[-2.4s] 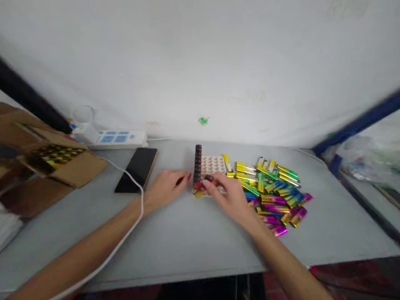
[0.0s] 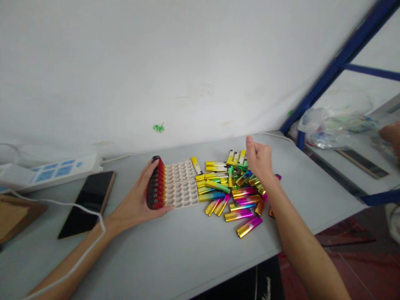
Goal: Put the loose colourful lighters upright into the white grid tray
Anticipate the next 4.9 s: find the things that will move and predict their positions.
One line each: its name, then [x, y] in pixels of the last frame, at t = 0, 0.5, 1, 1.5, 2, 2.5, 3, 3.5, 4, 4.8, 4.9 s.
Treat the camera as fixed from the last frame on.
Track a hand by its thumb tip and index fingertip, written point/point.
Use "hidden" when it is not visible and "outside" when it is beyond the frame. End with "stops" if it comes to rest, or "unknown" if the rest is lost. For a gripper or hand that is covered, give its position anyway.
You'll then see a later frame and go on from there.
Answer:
gold and silver lighter: [215, 164] [215, 164] [215, 164] [218, 155] [205, 161] [185, 163] [187, 171] [174, 174] [167, 170] [164, 168] [164, 168]
left hand: [170, 203]/[158, 162] [169, 211]/[157, 161] [169, 207]/[163, 165] [168, 214]/[162, 170] [168, 217]/[163, 172] [169, 217]/[161, 171] [169, 218]/[162, 172] [168, 219]/[164, 172] [169, 221]/[164, 172] [170, 218]/[161, 168] [170, 218]/[161, 169]
right hand: [247, 136]/[254, 158] [225, 155]/[220, 148] [219, 164]/[218, 162] [220, 157]/[221, 157] [206, 151]/[208, 154] [175, 158]/[188, 174] [179, 170]/[191, 182] [170, 171]/[177, 177] [167, 169]/[170, 175] [211, 173]/[213, 175] [213, 176]/[214, 175]

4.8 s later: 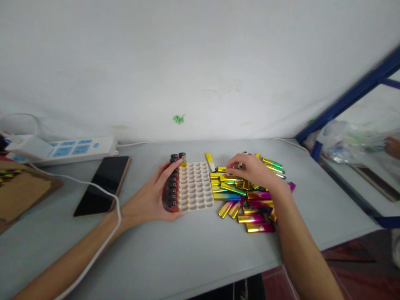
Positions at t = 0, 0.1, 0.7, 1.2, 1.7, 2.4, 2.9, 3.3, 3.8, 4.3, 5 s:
gold and silver lighter: [225, 169] [226, 169] [223, 163] [216, 170] [214, 163] [210, 161] [189, 163] [183, 163] stops
gold and silver lighter: hidden hidden hidden hidden hidden hidden hidden hidden hidden [223, 157] [204, 168]
right hand: [225, 171]/[227, 173] [227, 174]/[228, 173] [219, 163]/[221, 163] [211, 161]/[217, 173] [203, 161]/[216, 174] [203, 160]/[208, 169] [189, 164]/[191, 167] [183, 165]/[185, 164] [206, 163]/[207, 164] [223, 161]/[223, 159] [197, 161]/[199, 170]

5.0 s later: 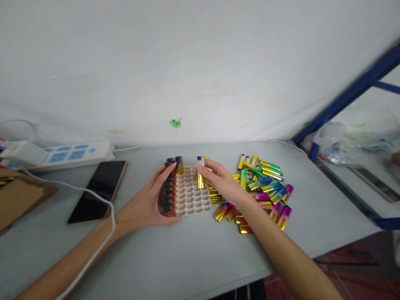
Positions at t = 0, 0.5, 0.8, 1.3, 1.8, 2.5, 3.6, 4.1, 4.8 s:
gold and silver lighter: [200, 172] [198, 169] [201, 171] [197, 167] [185, 172] [181, 169] stops
right hand: [193, 165]/[195, 174] [189, 166]/[201, 183] [192, 167]/[204, 184] [192, 165]/[198, 174] [187, 172]/[186, 175] [180, 172]/[180, 174] [203, 168]/[197, 160] [208, 169]/[198, 161] [237, 144]/[230, 132]

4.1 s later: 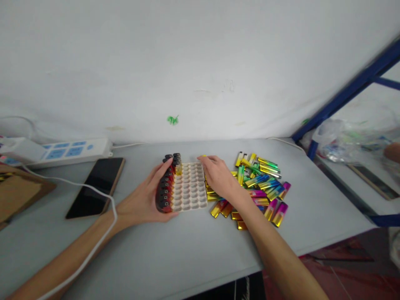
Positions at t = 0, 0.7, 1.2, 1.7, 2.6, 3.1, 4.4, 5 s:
gold and silver lighter: [202, 160] [202, 160] [207, 163] [212, 155] [203, 168] [195, 173] [178, 172] [178, 172]
right hand: [205, 167]/[195, 159] [234, 141]/[227, 130] [210, 164]/[214, 160] [211, 149]/[216, 150] [195, 168]/[206, 178] [190, 164]/[193, 172] [231, 164]/[232, 164] [216, 164]/[218, 161]

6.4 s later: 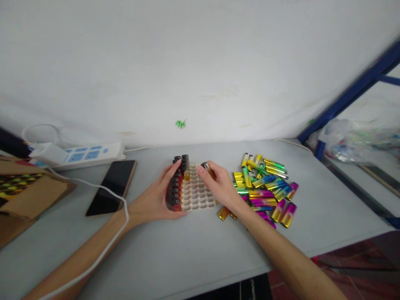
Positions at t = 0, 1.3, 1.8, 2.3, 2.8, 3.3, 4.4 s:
gold and silver lighter: [204, 168] [185, 176] stops
gold and silver lighter: [244, 159] [244, 159] [244, 159] [239, 154] [220, 154] [212, 165] [188, 181]
right hand: [195, 167]/[206, 179] [202, 193]/[206, 193] [259, 169]/[256, 168] [240, 154]/[239, 153] [214, 149]/[214, 152] [205, 167]/[214, 175] [187, 184]/[192, 186]

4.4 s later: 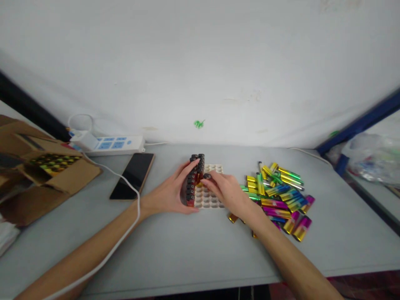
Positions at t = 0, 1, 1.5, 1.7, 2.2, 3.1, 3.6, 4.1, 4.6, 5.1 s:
gold and silver lighter: hidden hidden hidden hidden hidden [263, 170] [247, 160] [225, 169] [221, 172] [214, 177]
right hand: [200, 181]/[204, 185] [221, 185]/[219, 174] [218, 188]/[217, 184] [217, 188]/[217, 184] [216, 187]/[216, 182] [261, 160]/[264, 161] [243, 154]/[245, 155] [216, 164]/[222, 179] [215, 170]/[221, 185] [209, 173]/[213, 180]

